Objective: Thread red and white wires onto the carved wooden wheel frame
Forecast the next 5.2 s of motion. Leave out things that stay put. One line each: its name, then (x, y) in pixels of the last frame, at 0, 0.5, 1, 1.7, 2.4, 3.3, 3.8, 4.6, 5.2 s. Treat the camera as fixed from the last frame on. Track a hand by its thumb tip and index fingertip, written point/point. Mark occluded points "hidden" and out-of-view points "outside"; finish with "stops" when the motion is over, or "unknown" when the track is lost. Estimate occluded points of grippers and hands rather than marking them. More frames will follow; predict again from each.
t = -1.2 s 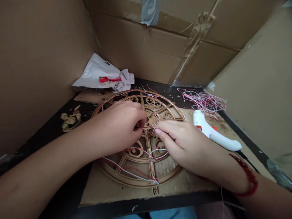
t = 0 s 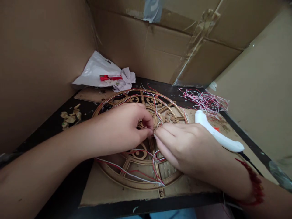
red and white wire pair: (154, 133) (161, 125) (162, 128) (157, 129) (152, 134) (148, 136) stops
left hand: (150, 131)/(149, 137) (154, 113)/(150, 126) (160, 125)/(157, 132) (148, 124)/(147, 133) (143, 126)/(143, 131) (141, 126)/(143, 132) (147, 130)/(146, 138) (146, 129)/(144, 132) (147, 130)/(147, 133)
right hand: (162, 137)/(163, 147) (167, 133)/(169, 146) (166, 135)/(170, 148) (163, 130)/(159, 135) (160, 136)/(161, 149) (158, 136)/(155, 146) (156, 136)/(155, 146) (155, 135)/(152, 139) (155, 135)/(156, 143)

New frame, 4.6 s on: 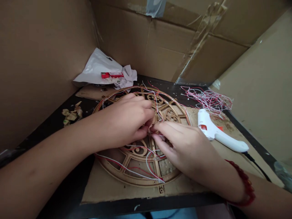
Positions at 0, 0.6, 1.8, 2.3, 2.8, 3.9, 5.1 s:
red and white wire pair: (151, 133) (150, 134) (152, 136) (153, 136) (152, 136) (153, 132) (146, 116)
left hand: (148, 127)/(146, 130) (148, 128)/(149, 131) (147, 130)/(148, 133) (149, 129)/(150, 133) (149, 131)/(150, 135) (151, 122)/(149, 125) (133, 80)/(135, 81)
right hand: (156, 133)/(154, 137) (157, 133)/(157, 142) (161, 137)/(159, 142) (162, 135)/(161, 144) (159, 133)/(158, 143) (159, 135)/(155, 136) (156, 139)/(147, 129)

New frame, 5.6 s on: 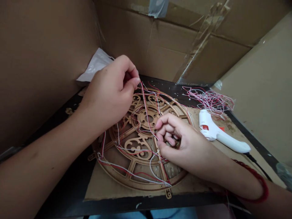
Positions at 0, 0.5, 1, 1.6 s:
red and white wire pair: (147, 114) (144, 115) (143, 120) (146, 120)
right hand: (161, 145)/(155, 133) (158, 146)/(153, 134) (157, 143)/(148, 131) (152, 137)/(148, 127)

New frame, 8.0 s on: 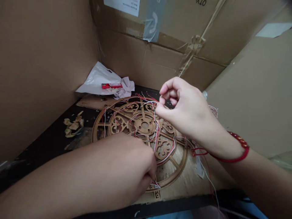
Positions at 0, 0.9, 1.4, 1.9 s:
red and white wire pair: (157, 133) (150, 132) (154, 132) (154, 133)
left hand: (143, 176)/(142, 193) (139, 174)/(137, 192) (141, 175)/(138, 191) (147, 166)/(145, 180)
right hand: (161, 105)/(161, 96) (138, 106)/(141, 104) (149, 108)/(150, 101) (214, 146)/(216, 141)

